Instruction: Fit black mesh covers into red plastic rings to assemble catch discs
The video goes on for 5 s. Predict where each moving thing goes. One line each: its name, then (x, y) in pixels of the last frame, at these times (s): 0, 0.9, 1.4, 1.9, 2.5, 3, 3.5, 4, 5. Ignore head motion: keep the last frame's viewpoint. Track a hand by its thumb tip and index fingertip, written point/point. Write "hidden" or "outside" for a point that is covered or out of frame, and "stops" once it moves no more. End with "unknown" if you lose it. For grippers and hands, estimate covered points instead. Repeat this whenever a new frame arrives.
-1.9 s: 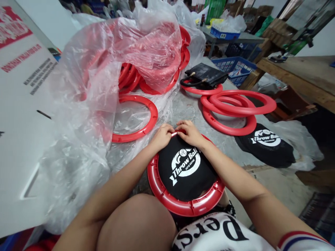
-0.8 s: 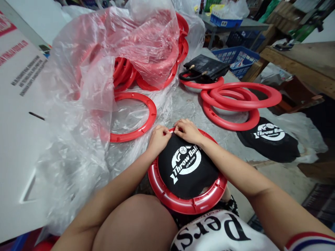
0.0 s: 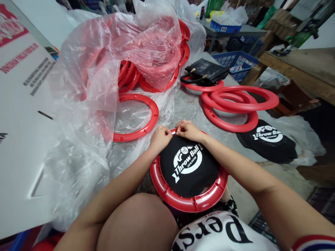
left hand: (170, 134)/(171, 136) (183, 135)/(184, 136) (182, 134)/(183, 136) (181, 134)/(182, 136) (181, 132)/(182, 135) (179, 132)/(182, 132) (178, 139)/(179, 139) (176, 136)/(178, 138) (170, 133)/(175, 130)
right hand: (177, 133)/(178, 134) (189, 136)/(189, 136) (188, 135)/(189, 136) (188, 134)/(189, 135) (189, 134)/(190, 135) (192, 132)/(189, 130) (182, 137)/(181, 137) (182, 134)/(183, 136) (184, 137)/(181, 134)

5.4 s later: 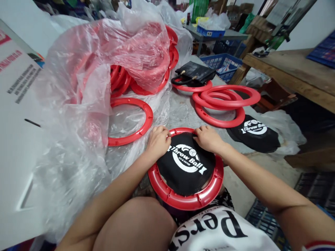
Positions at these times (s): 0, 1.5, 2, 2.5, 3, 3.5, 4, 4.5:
left hand: (168, 137)/(171, 138) (181, 136)/(177, 135) (178, 133)/(177, 134) (177, 132)/(177, 134) (176, 132)/(176, 134) (170, 138)/(174, 135) (174, 137)/(174, 136) (171, 134)/(172, 136)
right hand: (193, 137)/(194, 133) (183, 134)/(184, 134) (184, 133)/(182, 132) (184, 132)/(184, 134) (184, 131)/(184, 134) (177, 135)/(176, 135) (176, 133)/(177, 134) (177, 132)/(177, 134)

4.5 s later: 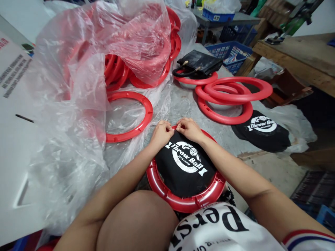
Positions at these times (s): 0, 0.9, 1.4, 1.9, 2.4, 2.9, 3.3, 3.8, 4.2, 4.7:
left hand: (171, 131)/(172, 133) (170, 130)/(171, 132) (169, 136)/(172, 134) (182, 132)/(183, 133) (181, 131)/(182, 134) (180, 130)/(182, 132) (180, 129)/(182, 133) (172, 134)/(175, 134) stops
right hand: (177, 128)/(178, 131) (177, 127)/(177, 130) (190, 126)/(188, 127) (186, 133)/(187, 133) (187, 130)/(188, 132) (187, 129)/(187, 131) (188, 129)/(188, 132) (180, 133)/(179, 132) (180, 131)/(181, 133) (180, 130)/(181, 132)

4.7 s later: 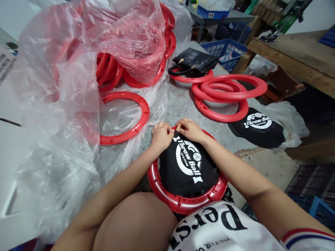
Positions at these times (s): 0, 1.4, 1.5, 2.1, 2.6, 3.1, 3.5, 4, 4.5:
left hand: (170, 132)/(171, 133) (175, 138)/(174, 137) (174, 136)/(175, 136) (181, 129)/(182, 131) (181, 127)/(182, 129) (181, 126)/(182, 130) (180, 125)/(182, 129) (172, 142)/(170, 139) (175, 138)/(175, 137)
right hand: (177, 129)/(178, 131) (187, 131)/(186, 130) (187, 131)/(187, 132) (186, 129)/(187, 130) (187, 128)/(187, 129) (189, 128)/(188, 130) (189, 128)/(187, 129) (191, 128)/(190, 130) (196, 132)/(193, 133)

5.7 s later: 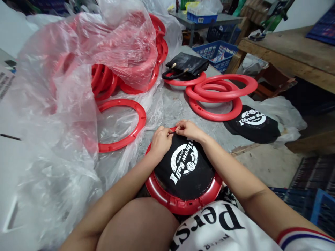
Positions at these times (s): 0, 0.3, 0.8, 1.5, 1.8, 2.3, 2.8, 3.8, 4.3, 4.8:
left hand: (170, 134)/(172, 134) (169, 133)/(170, 135) (168, 133)/(171, 132) (168, 133)/(174, 132) (168, 133)/(173, 132) (168, 133)/(172, 129) (167, 139)/(168, 131) (163, 136)/(166, 135) (162, 134)/(165, 135) (159, 140)/(163, 134)
right hand: (177, 132)/(177, 134) (176, 131)/(176, 133) (176, 130)/(177, 133) (177, 130)/(177, 133) (177, 130)/(177, 133) (179, 123)/(176, 124) (172, 128)/(169, 127) (170, 132)/(171, 135) (170, 131)/(171, 135) (169, 136)/(165, 133)

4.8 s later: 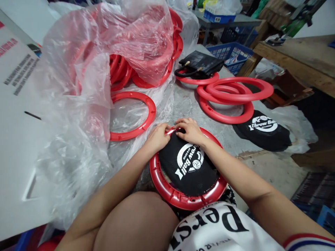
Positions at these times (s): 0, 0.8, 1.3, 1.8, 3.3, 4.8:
left hand: (167, 135)/(172, 129) (177, 136)/(180, 134) (184, 135)/(184, 134) (181, 130)/(182, 134) (179, 130)/(181, 132) (177, 132)/(179, 134)
right hand: (176, 133)/(174, 129) (188, 133)/(189, 134) (187, 132)/(188, 132) (189, 132)/(189, 133) (191, 131)/(190, 133) (197, 120)/(194, 119)

